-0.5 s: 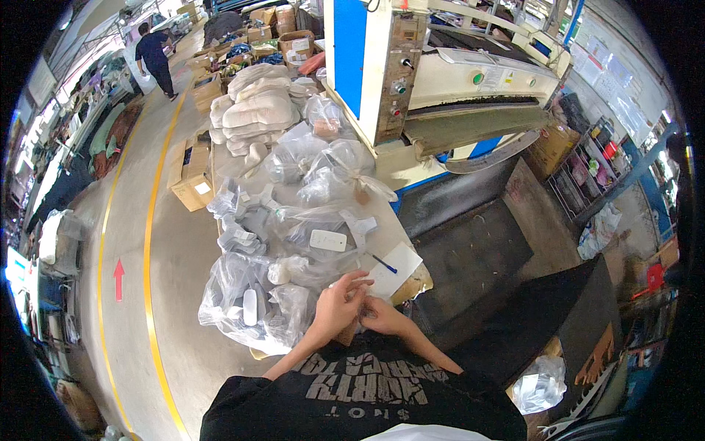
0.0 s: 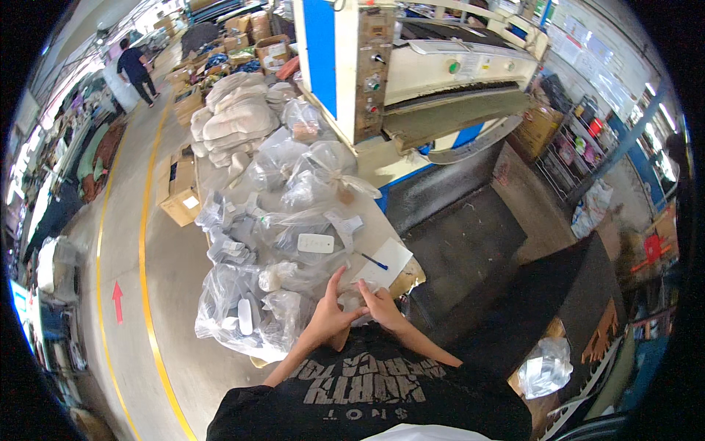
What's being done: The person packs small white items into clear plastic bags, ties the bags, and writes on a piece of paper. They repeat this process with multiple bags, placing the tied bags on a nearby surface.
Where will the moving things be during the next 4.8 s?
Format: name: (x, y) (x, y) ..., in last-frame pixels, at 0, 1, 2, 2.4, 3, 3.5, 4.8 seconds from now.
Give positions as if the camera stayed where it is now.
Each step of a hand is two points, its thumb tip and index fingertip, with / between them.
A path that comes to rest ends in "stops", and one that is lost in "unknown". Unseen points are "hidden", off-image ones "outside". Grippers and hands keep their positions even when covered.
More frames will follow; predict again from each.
small clear plastic bag: (351, 301) (350, 313) (342, 305) (333, 299) (381, 315) (483, 372) (485, 394)
left hand: (365, 310)/(341, 266) (341, 302)/(351, 300) (339, 292)/(343, 288) (318, 276)/(323, 282) (370, 293)/(372, 290) (484, 370)/(482, 363) (499, 394)/(488, 401)
right hand: (361, 283)/(350, 287) (352, 294)/(342, 298) (343, 294)/(349, 287) (342, 308)/(346, 305) (392, 319)/(396, 322) (494, 376)/(500, 369) (470, 404)/(475, 395)

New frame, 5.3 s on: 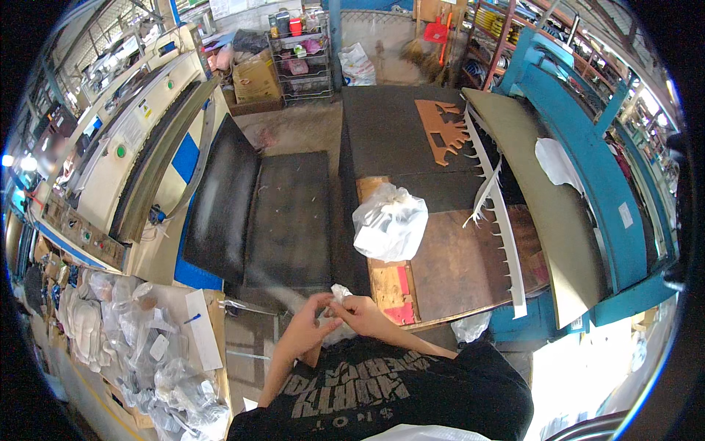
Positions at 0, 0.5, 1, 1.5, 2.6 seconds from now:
left hand: (336, 314)/(328, 301) (332, 312)/(328, 310) (329, 311)/(325, 308) (329, 312)/(321, 305) (319, 309)/(325, 314)

